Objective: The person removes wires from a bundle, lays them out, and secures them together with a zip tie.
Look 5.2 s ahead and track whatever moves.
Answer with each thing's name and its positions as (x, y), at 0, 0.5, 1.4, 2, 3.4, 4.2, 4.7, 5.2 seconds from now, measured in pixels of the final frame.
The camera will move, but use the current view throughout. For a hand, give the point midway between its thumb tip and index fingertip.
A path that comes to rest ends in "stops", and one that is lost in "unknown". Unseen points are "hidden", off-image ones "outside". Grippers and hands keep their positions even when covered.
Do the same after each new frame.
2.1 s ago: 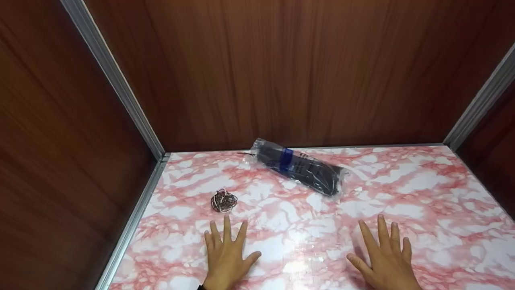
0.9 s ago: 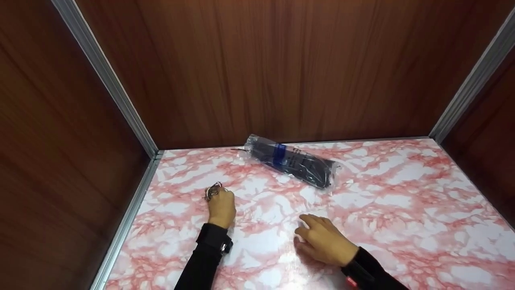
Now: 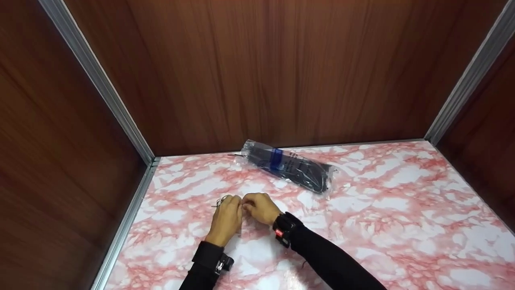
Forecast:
tangled bundle of colored wires: (220, 201) (237, 203) (236, 201) (257, 198) (293, 190) (314, 192) (330, 193) (335, 192)
left hand: (245, 203) (238, 211) (227, 205) (226, 206) (239, 209) (237, 210) (241, 210) (257, 211)
right hand: (246, 204) (255, 211) (279, 207) (284, 200) (302, 201) (326, 195) (337, 195) (306, 198)

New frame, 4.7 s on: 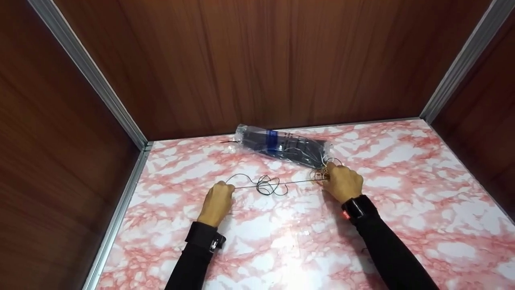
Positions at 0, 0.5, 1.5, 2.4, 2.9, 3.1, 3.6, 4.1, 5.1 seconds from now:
tangled bundle of colored wires: (323, 173) (328, 172) (326, 176) (369, 167) (367, 173) stops
thin black wire: hidden hidden hidden (249, 185) (258, 191) (256, 197) (271, 188) (289, 194) (288, 229)
thin dark green wire: hidden hidden hidden hidden (247, 179) (248, 180) (229, 180) (201, 187) (209, 195)
left hand: (235, 192) (251, 193) (253, 196) (225, 189) (254, 193) (252, 193) (227, 188) (225, 191) (212, 218)
right hand: (331, 175) (299, 179) (293, 179) (354, 180) (276, 188) (267, 197) (319, 188) (360, 200) (371, 216)

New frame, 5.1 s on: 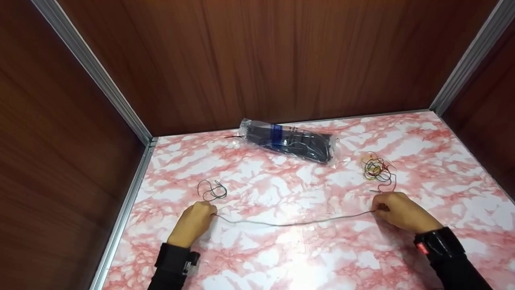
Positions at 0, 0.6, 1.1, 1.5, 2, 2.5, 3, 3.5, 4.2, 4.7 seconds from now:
thin black wire: (293, 225) (292, 224) (290, 214) (289, 212) (290, 215) (294, 218) stops
thin dark green wire: (213, 191) (213, 191) (213, 191) (213, 191) (213, 191) (223, 192) (249, 168) (265, 172) (277, 170) (287, 186)
left hand: (217, 214) (209, 214) (208, 210) (211, 211) (211, 207) (222, 182) (247, 165) (259, 168) (239, 168) (219, 181)
right hand: (378, 211) (386, 220) (387, 214) (380, 204) (373, 203) (355, 196) (286, 169) (275, 169) (318, 170) (360, 188)

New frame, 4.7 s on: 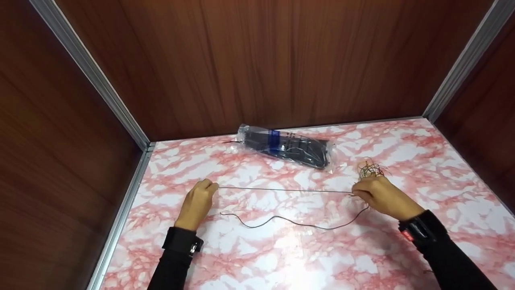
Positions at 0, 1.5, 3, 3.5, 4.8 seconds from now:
thin black wire: (293, 222) (293, 222) (291, 208) (286, 193) (287, 192)
thin dark green wire: (285, 190) (308, 211) (290, 207) (286, 196) (288, 195)
left hand: (217, 186) (237, 217) (279, 211) (258, 198) (240, 201)
right hand: (357, 193) (379, 212) (312, 209) (322, 197) (354, 192)

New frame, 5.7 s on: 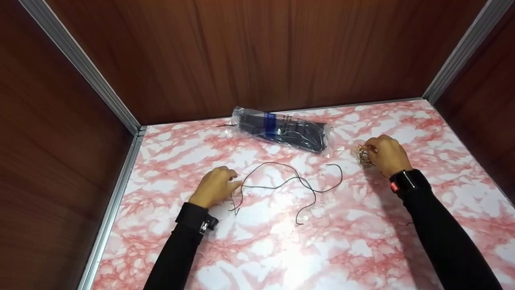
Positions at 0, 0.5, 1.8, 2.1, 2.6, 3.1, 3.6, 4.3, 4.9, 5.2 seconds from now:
tangled bundle of colored wires: (365, 155) (358, 154) (332, 159) (334, 156) (350, 155) (356, 157) (377, 159) (379, 155) stops
thin red wire: hidden hidden hidden (327, 143) (334, 140) (321, 134) (313, 133) (292, 148) (285, 191) (294, 193)
left hand: (244, 178) (252, 171) (316, 148) (323, 145) (307, 139) (283, 135) (256, 138) (210, 162) (215, 189) (219, 189)
right hand: (370, 146) (364, 145) (341, 148) (344, 143) (371, 137) (372, 130) (381, 129) (383, 135) (365, 178) (357, 181)

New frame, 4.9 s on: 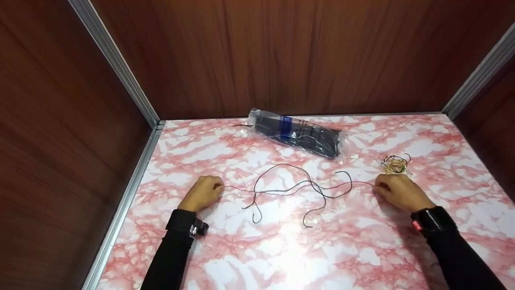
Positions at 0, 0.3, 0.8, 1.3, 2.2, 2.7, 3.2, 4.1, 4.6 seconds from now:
tangled bundle of colored wires: (395, 165) (395, 165) (387, 164) (381, 161) (327, 153) (325, 158) (317, 159) (266, 149) (256, 154)
thin red wire: (296, 193) (305, 195) (305, 225) stops
thin white wire: hidden hidden hidden hidden (328, 140) (329, 145) (326, 149) (308, 145) (305, 150)
left hand: (228, 185) (232, 186) (236, 182) (246, 168) (326, 145) (320, 151) (311, 144) (262, 137) (249, 145)
right hand: (378, 187) (369, 190) (391, 158) (389, 152) (332, 146) (333, 152) (340, 151) (361, 152) (362, 153)

